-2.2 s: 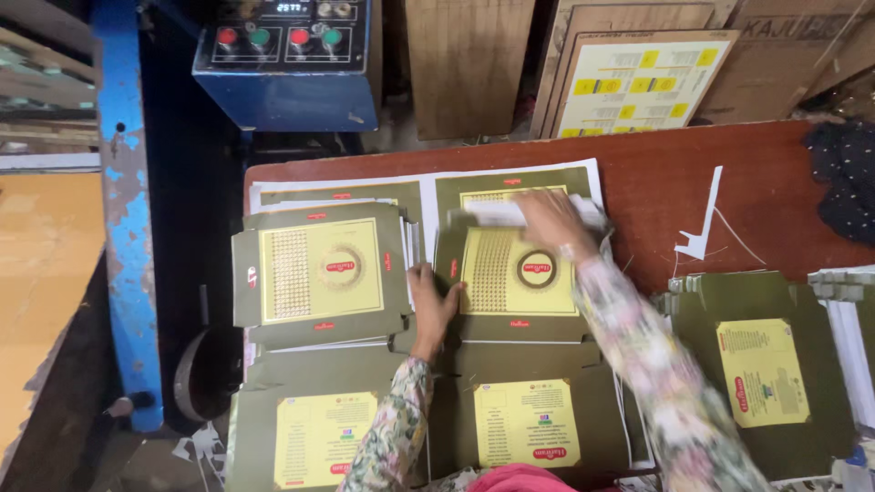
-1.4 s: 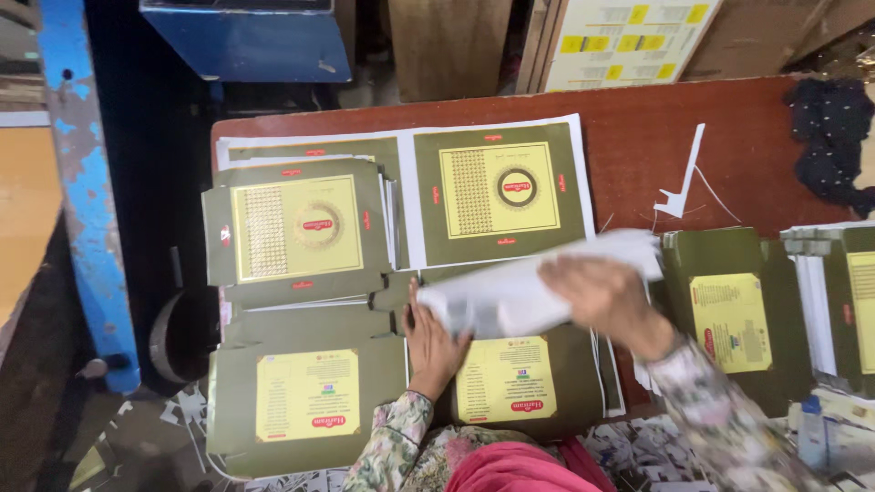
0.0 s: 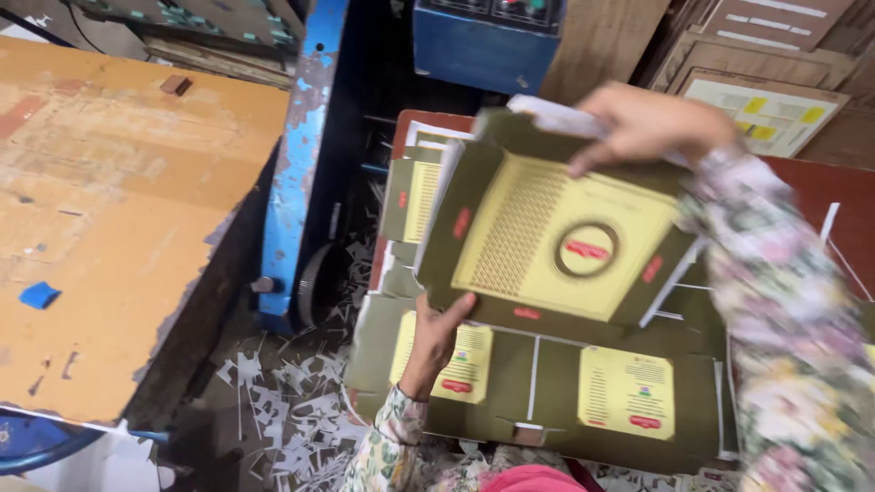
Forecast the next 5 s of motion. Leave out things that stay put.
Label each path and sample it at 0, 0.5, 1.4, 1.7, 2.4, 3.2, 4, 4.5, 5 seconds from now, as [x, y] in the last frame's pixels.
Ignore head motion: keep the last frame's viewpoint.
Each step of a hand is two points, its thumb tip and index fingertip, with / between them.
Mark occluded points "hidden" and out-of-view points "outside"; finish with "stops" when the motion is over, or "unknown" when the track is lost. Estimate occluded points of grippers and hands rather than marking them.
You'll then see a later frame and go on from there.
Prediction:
stack of green and yellow box blanks with round logo: [561, 235] [466, 215] [475, 228] [473, 225] [463, 232] [474, 225] [463, 217] [465, 214] [398, 161]
left hand: [473, 298]/[474, 277] [418, 247]/[420, 242] [414, 220]/[386, 212] [414, 230]/[388, 211] [538, 355]/[544, 326] [540, 351]/[548, 316] [536, 352]/[543, 326] [541, 353]/[548, 324] [545, 356]/[553, 327]
right hand: [575, 176]/[572, 152] [463, 177]/[462, 154] [536, 223]/[539, 227] [539, 234]/[538, 227] [514, 252]/[529, 241] [527, 237]/[528, 227] [518, 233]/[543, 224] [518, 232]/[522, 222] [408, 160]/[420, 129]

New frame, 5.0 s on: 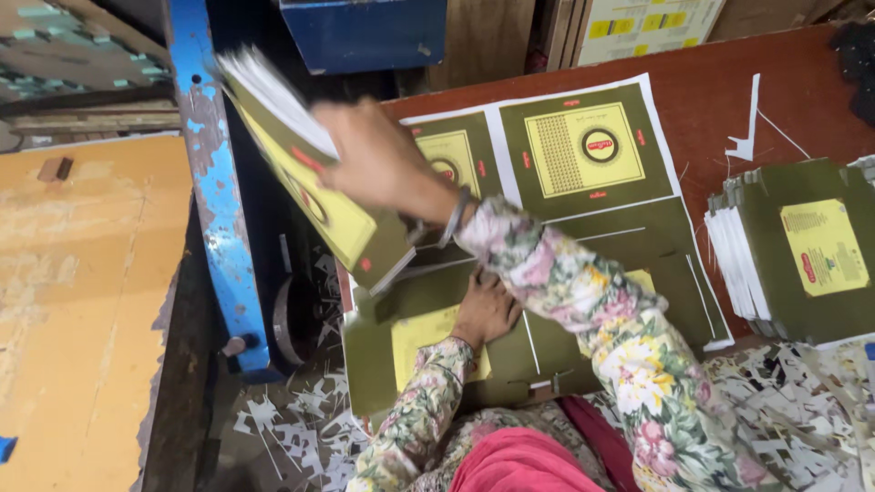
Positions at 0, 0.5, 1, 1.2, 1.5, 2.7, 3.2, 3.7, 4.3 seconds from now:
stack of green and yellow box blanks with round logo: [312, 178] [281, 177] [452, 247] [445, 248] [456, 250] [442, 209] [440, 179] [445, 179] [455, 238]
left hand: [526, 308]/[524, 277] [394, 255]/[428, 230] [396, 289]/[377, 278] [400, 293]/[369, 279] [391, 290]/[380, 286] [398, 261]/[365, 244] [395, 238]/[348, 211] [389, 212]/[350, 189] [382, 266]/[356, 252]
right hand: [321, 173]/[322, 136] [321, 99]/[331, 69] [515, 241]/[512, 215] [503, 227]/[517, 205] [522, 211]/[509, 215] [506, 204]/[510, 185] [504, 196]/[510, 182] [507, 184]/[511, 165] [527, 209]/[521, 188]

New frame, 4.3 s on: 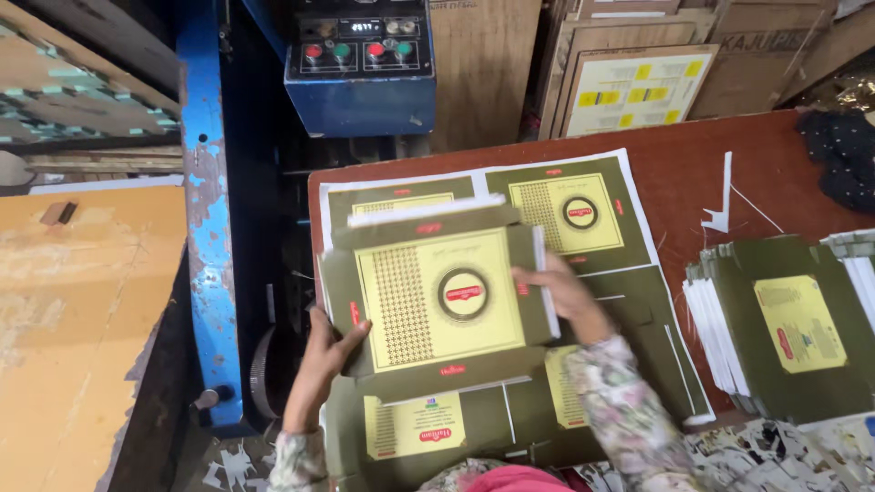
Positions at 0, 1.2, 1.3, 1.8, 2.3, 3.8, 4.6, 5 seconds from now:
stack of green and yellow box blanks with round logo: [440, 298] [432, 345] [422, 339] [412, 345] [416, 316] [420, 230] stops
left hand: [366, 323]/[342, 307] [358, 386]/[341, 361] [357, 387]/[339, 361] [340, 382]/[336, 362] [398, 340]/[380, 343] [455, 282]/[384, 253] [461, 291]/[376, 260] [459, 290]/[372, 262]
right hand: [512, 273]/[508, 252] [489, 325]/[479, 306] [491, 323]/[481, 306] [487, 322]/[478, 312] [456, 317]/[464, 292] [456, 171]/[459, 127] [413, 151]/[397, 124] [501, 309]/[480, 246]

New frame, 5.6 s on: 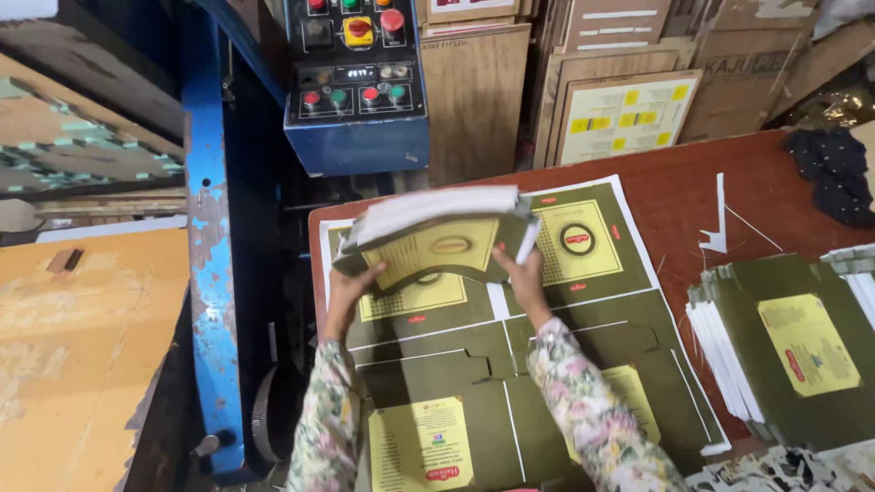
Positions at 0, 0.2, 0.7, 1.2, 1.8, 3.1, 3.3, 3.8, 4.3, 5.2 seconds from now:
stack of green and yellow box blanks with round logo: [435, 242] [433, 239] [439, 345] [407, 346] [379, 360] [428, 281] [423, 291] [448, 345] [451, 351] [454, 331]
left hand: [384, 263]/[370, 245] [380, 246]/[377, 237] [385, 354]/[370, 332] [333, 444]/[382, 405] [386, 435]/[378, 430] [362, 346]/[345, 323] [364, 315]/[344, 299] [358, 336]/[353, 324] [388, 354]/[377, 337] [436, 387]/[437, 381]
right hand: [493, 248]/[500, 238] [505, 234]/[506, 217] [503, 331]/[496, 316] [463, 381]/[456, 371] [421, 473]/[415, 478] [494, 251]/[498, 215] [486, 273]/[487, 234] [504, 280]/[497, 264] [502, 293]/[501, 273] [518, 433]/[503, 443]

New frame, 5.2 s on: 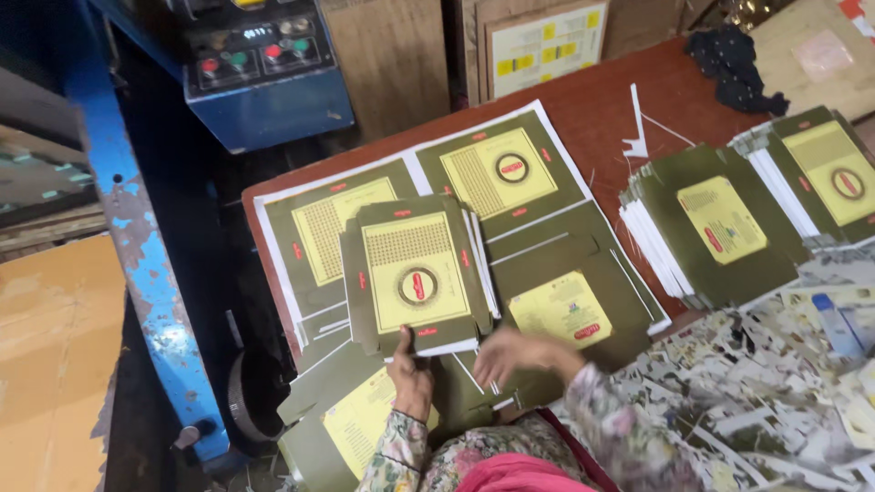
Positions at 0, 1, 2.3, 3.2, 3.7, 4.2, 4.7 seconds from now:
stack of green and yellow box blanks with round logo: [414, 275] [512, 269] [526, 245] [549, 214] [775, 182] [838, 148] [800, 157]
left hand: [406, 328]/[407, 324] [408, 254]/[441, 273] [473, 256]/[457, 234] [481, 213]/[472, 201] [722, 139]/[698, 129] [800, 96]/[785, 94] [769, 103]/[755, 110]
right hand: [483, 346]/[471, 359] [577, 274]/[568, 273] [593, 257]/[593, 229] [636, 244]/[631, 224] [845, 244]/[836, 227] outside [836, 212]/[835, 208]

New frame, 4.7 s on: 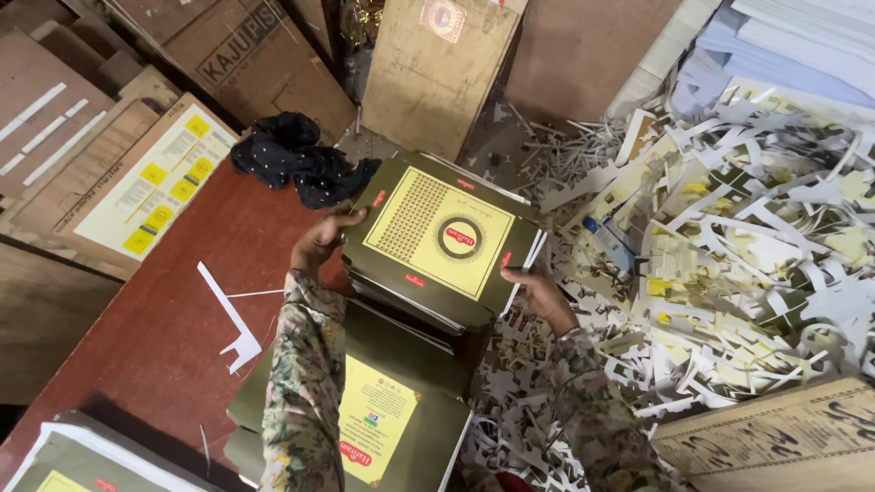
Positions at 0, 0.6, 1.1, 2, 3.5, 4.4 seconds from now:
stack of green and yellow box blanks with round logo: [440, 235] [434, 244] [444, 227] [456, 229] [476, 226] [463, 245]
left hand: [366, 213]/[371, 209] [358, 217]/[348, 215] [404, 263]/[351, 256] [422, 287]/[407, 282] [468, 289]/[471, 284] [444, 298]/[459, 293]
right hand: [505, 275]/[512, 250] [526, 265]/[520, 276] [497, 176]/[508, 161] [480, 154]/[489, 151] [492, 163]/[510, 176] [526, 314]/[523, 321]

